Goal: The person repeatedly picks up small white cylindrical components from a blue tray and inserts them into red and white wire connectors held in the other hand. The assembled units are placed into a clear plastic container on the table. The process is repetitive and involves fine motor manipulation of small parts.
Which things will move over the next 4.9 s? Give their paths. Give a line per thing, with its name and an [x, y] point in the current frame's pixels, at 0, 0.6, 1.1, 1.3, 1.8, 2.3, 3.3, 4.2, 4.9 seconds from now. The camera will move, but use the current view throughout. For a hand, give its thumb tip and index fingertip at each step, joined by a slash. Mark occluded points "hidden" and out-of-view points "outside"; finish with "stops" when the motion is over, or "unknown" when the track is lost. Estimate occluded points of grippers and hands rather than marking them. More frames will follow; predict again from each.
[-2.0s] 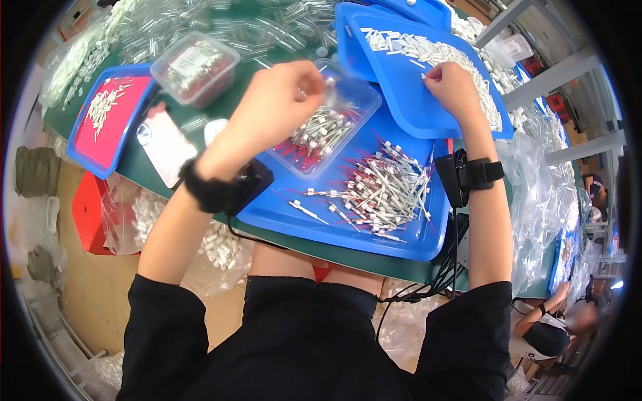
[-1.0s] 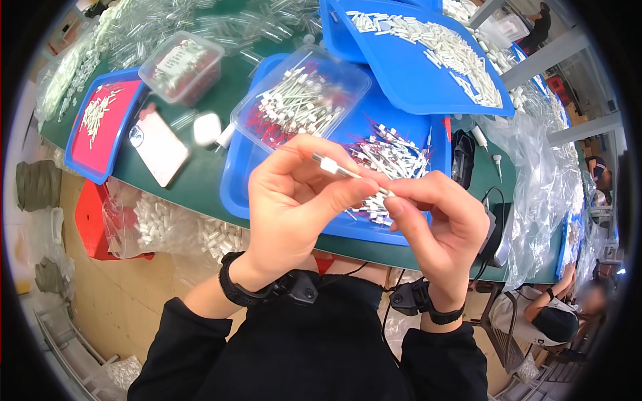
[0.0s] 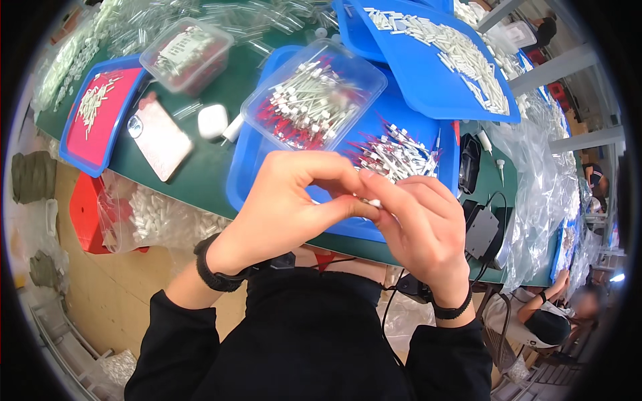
white connector with red wires: hidden hidden [323, 72] [344, 90] [418, 168] [401, 171] hidden hidden hidden
small white tube: hidden [446, 61] [473, 54] [450, 117] [441, 174] [420, 175] hidden hidden hidden
white connector with red wires: hidden hidden hidden hidden hidden hidden hidden [357, 94] [377, 131]
small white tube: hidden hidden hidden hidden hidden hidden hidden [410, 138] [413, 173]
left hand: [361, 213]/[362, 197] [302, 99]/[302, 95] [310, 75]/[307, 68] [343, 110]/[353, 103] [360, 165]/[401, 155] [366, 170]/[382, 159] [313, 90]/[316, 78] [365, 111]/[369, 101] [399, 162]/[397, 153]
right hand: [376, 212]/[372, 173] [447, 66]/[452, 60] [475, 62]/[472, 54] [454, 129]/[449, 116] [438, 187]/[441, 159] [428, 182]/[433, 173] [433, 111]/[445, 101] [415, 151]/[418, 131] [410, 183]/[416, 168]

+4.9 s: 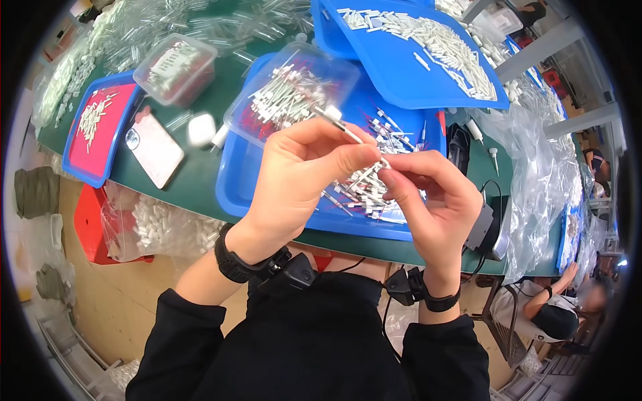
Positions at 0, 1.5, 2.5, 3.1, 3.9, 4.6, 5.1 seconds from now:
white connector with red wires: [341, 124] [350, 173] hidden hidden hidden hidden hidden
white connector with red wires: hidden hidden [290, 58] [329, 141] [356, 178] [352, 191] [347, 192]
small white tube: hidden hidden [432, 43] [382, 180] hidden hidden hidden
left hand: [365, 152]/[364, 144] [328, 179]/[338, 161] [303, 80]/[303, 70] [347, 163]/[345, 149] [340, 180]/[341, 173] [331, 186]/[336, 180] [332, 192]/[334, 187]
right hand: [384, 174]/[387, 157] [361, 176]/[360, 162] [432, 46]/[431, 35] [386, 188]/[382, 168] [375, 185]/[376, 176] [375, 196]/[369, 189] [354, 196]/[356, 170]

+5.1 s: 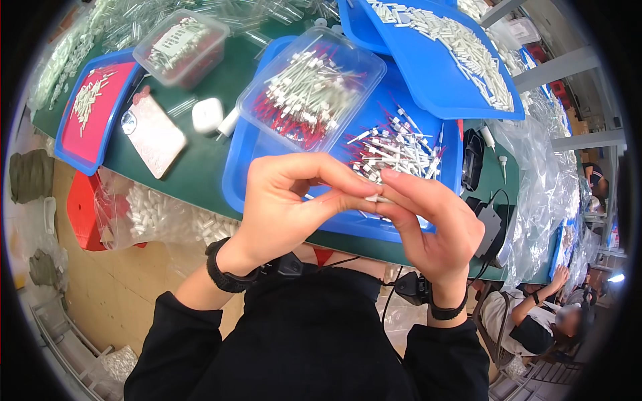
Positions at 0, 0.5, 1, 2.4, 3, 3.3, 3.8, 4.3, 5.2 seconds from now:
white connector with red wires: hidden hidden hidden [363, 153] [366, 163] [374, 172] [377, 188] [374, 187] hidden
small white tube: hidden hidden hidden [420, 177] [414, 183] [398, 186] hidden hidden hidden
left hand: [356, 195]/[361, 192] [339, 126]/[346, 88] [331, 79]/[330, 78] [343, 156]/[339, 136] [350, 170]/[342, 148] [361, 177]/[357, 152] [361, 186]/[365, 180] [357, 186]/[370, 173] [327, 51]/[330, 46]
right hand: [379, 202]/[388, 176] [419, 148]/[428, 125] [455, 68]/[455, 63] [416, 186]/[418, 165] [412, 194]/[415, 174] [400, 189]/[409, 169] [397, 193]/[400, 184] [384, 192]/[387, 169] [469, 83]/[474, 77]

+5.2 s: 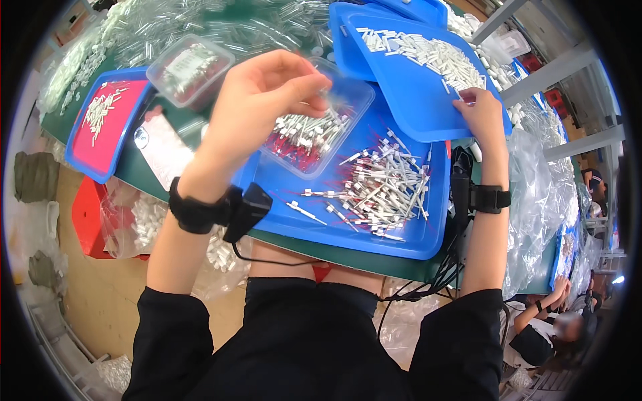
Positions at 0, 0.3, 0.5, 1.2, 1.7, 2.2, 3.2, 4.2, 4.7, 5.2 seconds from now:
white connector with red wires: [327, 98] [338, 115] [344, 131] [377, 209] [378, 212] [369, 209] hidden hidden hidden hidden
small white tube: hidden hidden hidden [418, 214] [412, 216] [385, 212] hidden hidden hidden hidden
white connector with red wires: hidden hidden hidden hidden hidden hidden hidden [320, 97] [334, 142] [370, 173]
small white tube: hidden hidden hidden hidden hidden hidden hidden [472, 87] [391, 193] [397, 190]
left hand: [318, 82]/[321, 77] [310, 133]/[310, 118] [315, 159]/[313, 144] [332, 204]/[341, 197] [337, 206]/[345, 200] [345, 206]/[354, 199] [335, 160]/[349, 128] [290, 104]/[295, 98] [366, 183]/[373, 173] [349, 184]/[358, 159]
right hand: [457, 102]/[462, 95] [460, 91]/[462, 94] [484, 81]/[478, 83] [414, 216]/[410, 204] [421, 215]/[414, 207] [389, 221]/[394, 205] [387, 186]/[396, 147] [476, 93]/[475, 87] [390, 201]/[386, 181] [403, 199]/[401, 193]

